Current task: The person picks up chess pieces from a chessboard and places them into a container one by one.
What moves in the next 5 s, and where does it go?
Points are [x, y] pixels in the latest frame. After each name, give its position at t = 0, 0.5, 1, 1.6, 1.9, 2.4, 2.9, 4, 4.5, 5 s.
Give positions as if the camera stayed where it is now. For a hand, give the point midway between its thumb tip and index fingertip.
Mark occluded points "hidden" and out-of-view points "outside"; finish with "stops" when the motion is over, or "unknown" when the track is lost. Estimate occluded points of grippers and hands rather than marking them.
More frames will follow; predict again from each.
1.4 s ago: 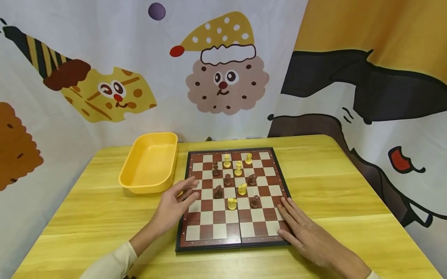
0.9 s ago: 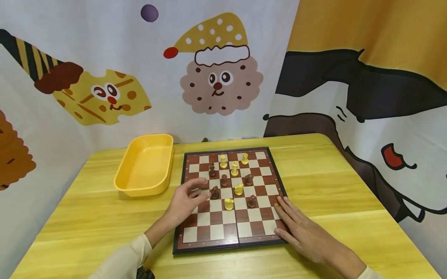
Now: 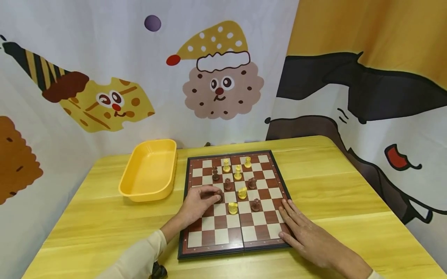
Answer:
dark brown chess knight: [219, 196] [219, 196] [219, 196] [219, 195] [219, 195] [214, 191] [206, 187] [183, 175] [167, 170] [155, 169]
left hand: [221, 195] [221, 194] [222, 195] [221, 193] [221, 193] [216, 189] [208, 183] [184, 172] [169, 166] [157, 164]

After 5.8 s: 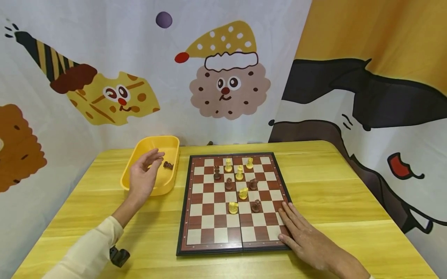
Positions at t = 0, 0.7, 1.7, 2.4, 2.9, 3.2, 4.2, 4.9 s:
tall dark brown chess piece: [217, 174] [217, 174] [217, 174] [217, 172] [217, 172] [218, 173] [215, 169] [196, 161]
left hand: [159, 154] [184, 159] [208, 164] [219, 167] [221, 170] [221, 171] [219, 166] [198, 157]

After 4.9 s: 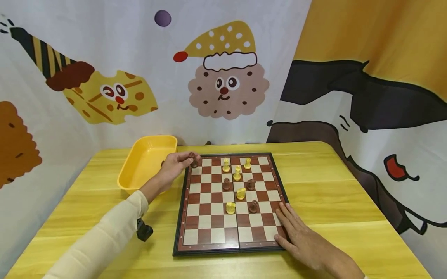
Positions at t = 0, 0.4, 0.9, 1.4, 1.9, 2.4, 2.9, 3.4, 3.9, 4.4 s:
tall dark brown chess piece: [193, 160] [179, 158] [161, 157] [158, 165] stops
left hand: [196, 157] [181, 154] [161, 151] [156, 149] [166, 151] [182, 157] [204, 169] [221, 176] [229, 180] [231, 182]

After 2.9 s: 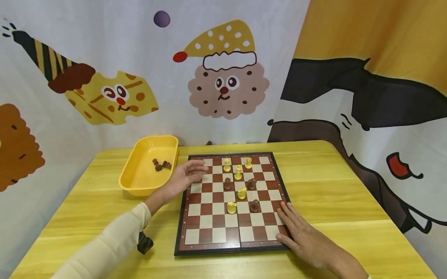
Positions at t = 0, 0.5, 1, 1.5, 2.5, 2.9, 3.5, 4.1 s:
small dark brown chess piece: [228, 184] [228, 184] [228, 184] [229, 184] [212, 167] [203, 166] [180, 160] [167, 170]
left hand: [204, 169] [221, 176] [230, 180] [232, 181] [215, 164] [206, 161] [181, 155] [162, 149]

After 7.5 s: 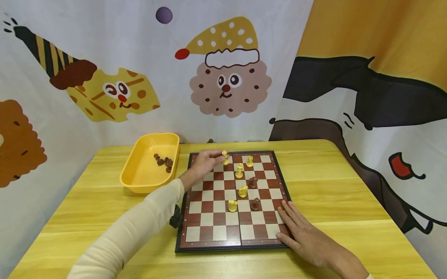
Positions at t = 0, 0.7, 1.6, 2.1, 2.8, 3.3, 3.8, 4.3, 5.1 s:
tall cream chess piece: [226, 157] [204, 149] [161, 146] hidden hidden hidden [165, 163] stops
left hand: [227, 154] [204, 145] [162, 142] [156, 141] [170, 143] [192, 158] [220, 188] [233, 205] [236, 201]

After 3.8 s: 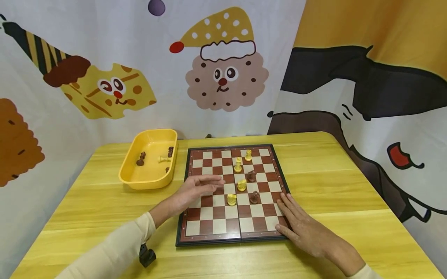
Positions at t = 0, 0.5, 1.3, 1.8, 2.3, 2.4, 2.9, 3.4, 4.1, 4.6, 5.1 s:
cream chess knight: [231, 199] [231, 199] [231, 198] [224, 188] [216, 181] [213, 180] [197, 174] [181, 168] [160, 162] hidden hidden
left hand: [218, 183] [231, 199] [235, 196] [227, 186] [218, 179] [216, 177] [199, 171] [181, 164] [160, 159] [153, 150] [167, 154]

